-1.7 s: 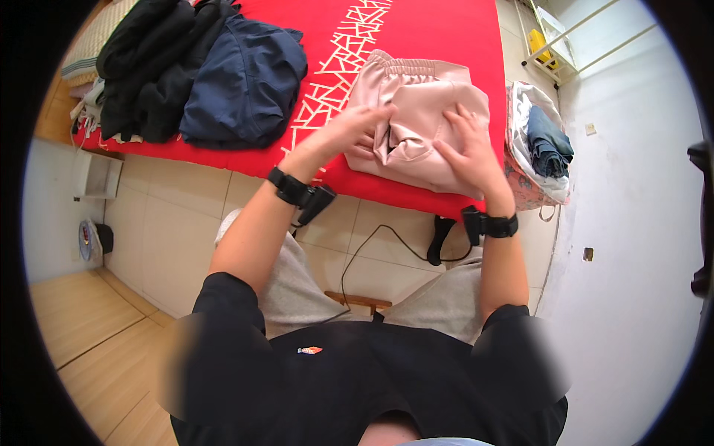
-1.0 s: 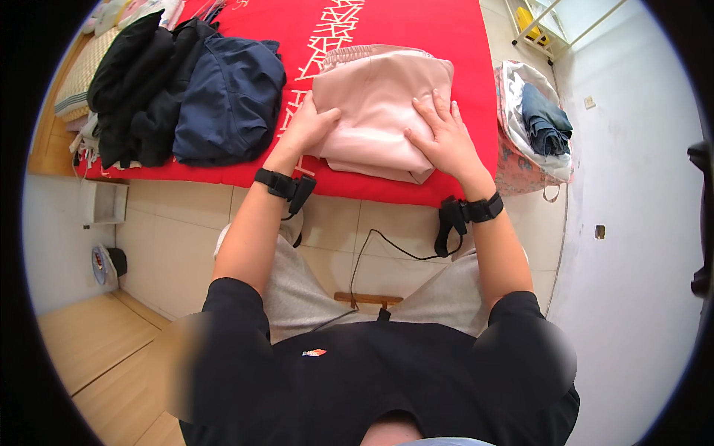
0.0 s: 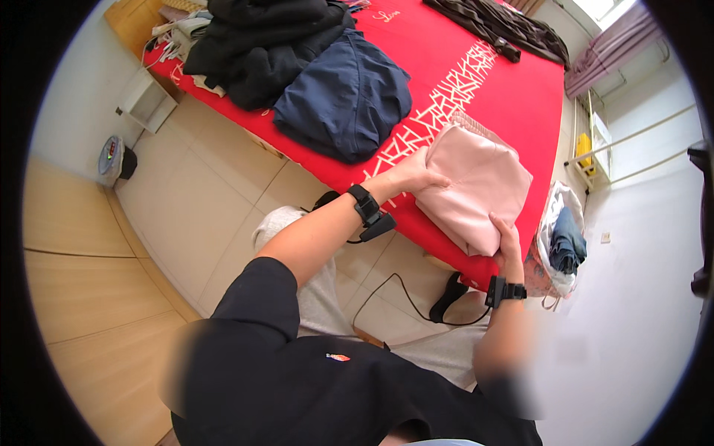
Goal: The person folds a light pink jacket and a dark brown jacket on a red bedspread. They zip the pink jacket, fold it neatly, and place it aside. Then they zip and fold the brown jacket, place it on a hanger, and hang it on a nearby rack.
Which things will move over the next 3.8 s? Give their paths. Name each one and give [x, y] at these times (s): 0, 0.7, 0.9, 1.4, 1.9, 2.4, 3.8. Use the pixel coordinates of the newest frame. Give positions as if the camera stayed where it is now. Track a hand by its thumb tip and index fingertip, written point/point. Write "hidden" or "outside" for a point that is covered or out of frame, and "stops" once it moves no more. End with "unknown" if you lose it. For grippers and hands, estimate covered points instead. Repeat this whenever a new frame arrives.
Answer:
light pink folded garment: [474, 186] [350, 84] [349, 78] stops
dark brown zip jacket with plaid lining: [522, 36] [522, 36] [522, 36] [522, 36] [522, 36] [522, 36] [536, 54]
left hand: [452, 181]/[448, 153] [311, 81]/[282, 73] [342, 76]/[318, 50] [432, 193]/[428, 152] [463, 124]/[447, 85] [462, 117]/[440, 73] [460, 116]/[438, 72]
right hand: [491, 212]/[490, 206] [375, 103]/[384, 104] [414, 140]/[420, 136] [487, 228]/[503, 210] [509, 120]/[519, 115] [525, 45]/[532, 48] [520, 129]/[528, 130]

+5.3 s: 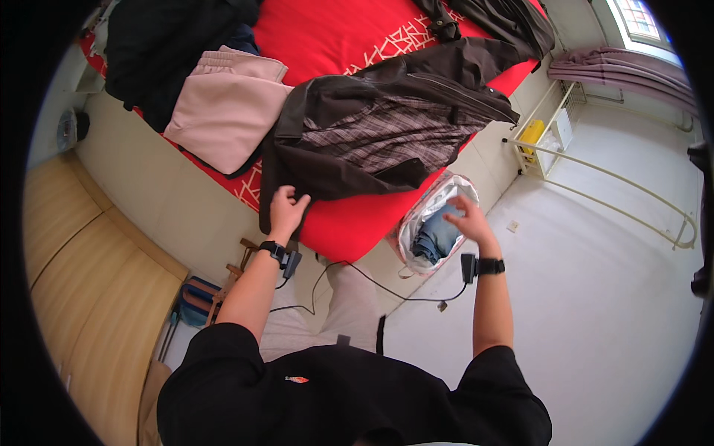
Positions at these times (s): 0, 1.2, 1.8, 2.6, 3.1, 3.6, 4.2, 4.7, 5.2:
dark brown zip jacket with plaid lining: [379, 125] [395, 83] [374, 105] [368, 127] [367, 130] [370, 131] [369, 132] [366, 135] [375, 140]
left hand: [306, 196]/[291, 189] [361, 75]/[340, 59] [323, 172]/[314, 167] [346, 204]/[339, 204] [379, 193]/[375, 194] [375, 196]/[371, 200] [374, 217]/[374, 221] [341, 198]/[339, 199] [362, 196]/[362, 196]
right hand: [444, 215]/[449, 201] [448, 85]/[462, 77] [432, 174]/[432, 167] [383, 189]/[395, 185] [385, 188]/[391, 194] [385, 185]/[392, 187] [375, 202]/[373, 210] [374, 205]/[367, 209] [373, 203]/[366, 208]

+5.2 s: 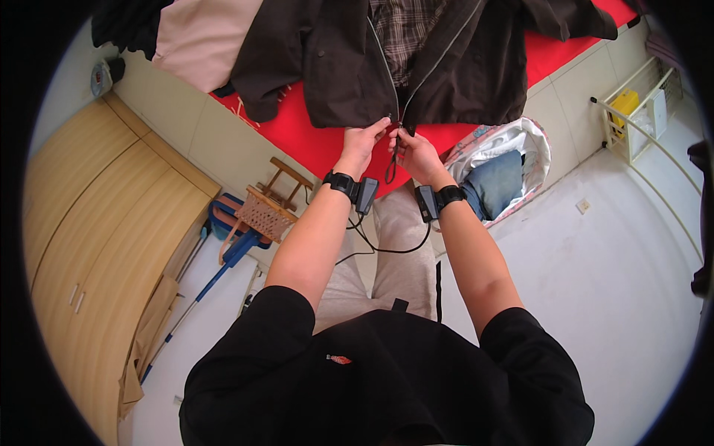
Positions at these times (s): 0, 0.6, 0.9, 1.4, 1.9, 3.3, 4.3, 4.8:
dark brown zip jacket with plaid lining: [406, 47] [405, 48] [405, 48] [407, 49] [408, 50] [413, 32] outside [408, 13]
left hand: [385, 118]/[385, 118] [390, 122]/[388, 116] [389, 125]/[388, 120] [391, 127]/[394, 129] [403, 128]/[401, 134] [409, 129]/[407, 128] [401, 126]/[404, 131] [332, 108]/[321, 112]
right hand: [401, 129]/[391, 134] [402, 128]/[392, 133] [401, 127]/[390, 133] [403, 128]/[392, 131] [406, 131]/[396, 142] [429, 88]/[424, 99] unknown

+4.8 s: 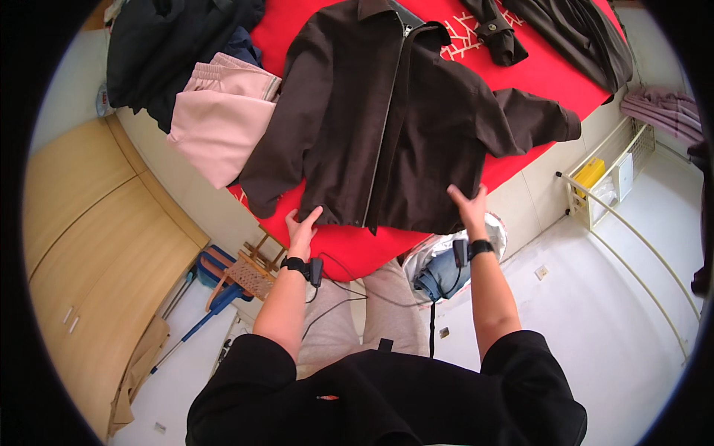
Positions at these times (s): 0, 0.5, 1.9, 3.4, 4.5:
dark brown zip jacket with plaid lining: [390, 125] [395, 149] [406, 127] [424, 153] [424, 153]
left hand: [320, 209]/[311, 207] [328, 266]/[312, 268] [318, 218]/[304, 202] [258, 196]/[253, 195] [181, 179]/[189, 176]
right hand: [456, 184]/[477, 180] [468, 237]/[478, 231] [533, 138]/[526, 148] [445, 189]/[456, 159] [398, 187]/[413, 162]

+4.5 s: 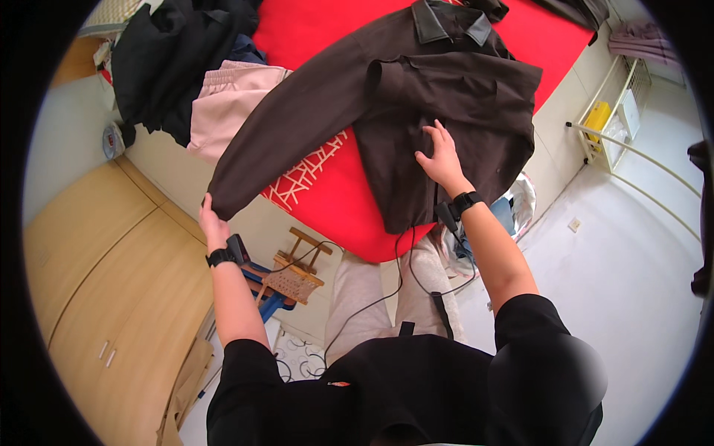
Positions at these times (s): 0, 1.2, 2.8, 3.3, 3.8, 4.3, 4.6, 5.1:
dark brown zip jacket with plaid lining: [437, 120] [431, 123] [437, 76] [429, 78] [430, 77] [431, 78] [429, 84] [431, 85]
left hand: [206, 188]/[213, 186] [382, 198]/[364, 200] [322, 4]/[334, 4] [373, 81]/[360, 47] [417, 76]/[414, 40] [365, 82]/[358, 49] [362, 85]/[351, 57] [411, 199]/[415, 178]
right hand: [422, 153]/[429, 127] [493, 175]/[499, 167] [554, 69]/[540, 60] [488, 89]/[499, 69] [457, 76]/[472, 51] [484, 99]/[496, 75] [519, 127]/[524, 128] [521, 121]/[519, 115]

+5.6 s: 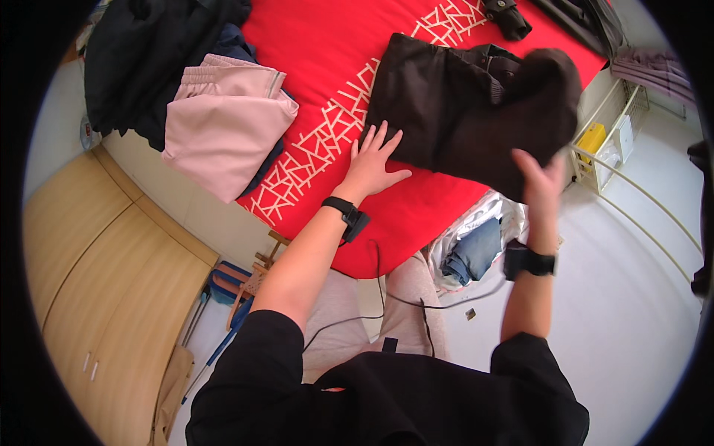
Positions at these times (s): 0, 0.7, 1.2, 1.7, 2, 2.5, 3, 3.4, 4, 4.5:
dark brown zip jacket with plaid lining: [469, 114] [436, 89] [471, 123] [463, 124] [472, 121] [468, 122] [453, 133] [421, 154] [433, 144] [418, 138]
left hand: [407, 174]/[399, 134] [417, 134]/[404, 99] [454, 125]/[453, 96] [394, 80]/[388, 76] [382, 66]/[370, 69] [384, 71]/[367, 73] [361, 116]/[353, 106] [316, 130]/[298, 117] [362, 92]/[354, 73] [411, 141]/[409, 98]
right hand: [518, 153]/[524, 131] [458, 136]/[470, 118] [561, 173]/[545, 166] [535, 170]/[529, 173] [548, 151]/[546, 152] [547, 162]/[544, 165] [518, 179]/[512, 173] [499, 169]/[523, 153] [499, 141]/[527, 126] [475, 149]/[497, 128]

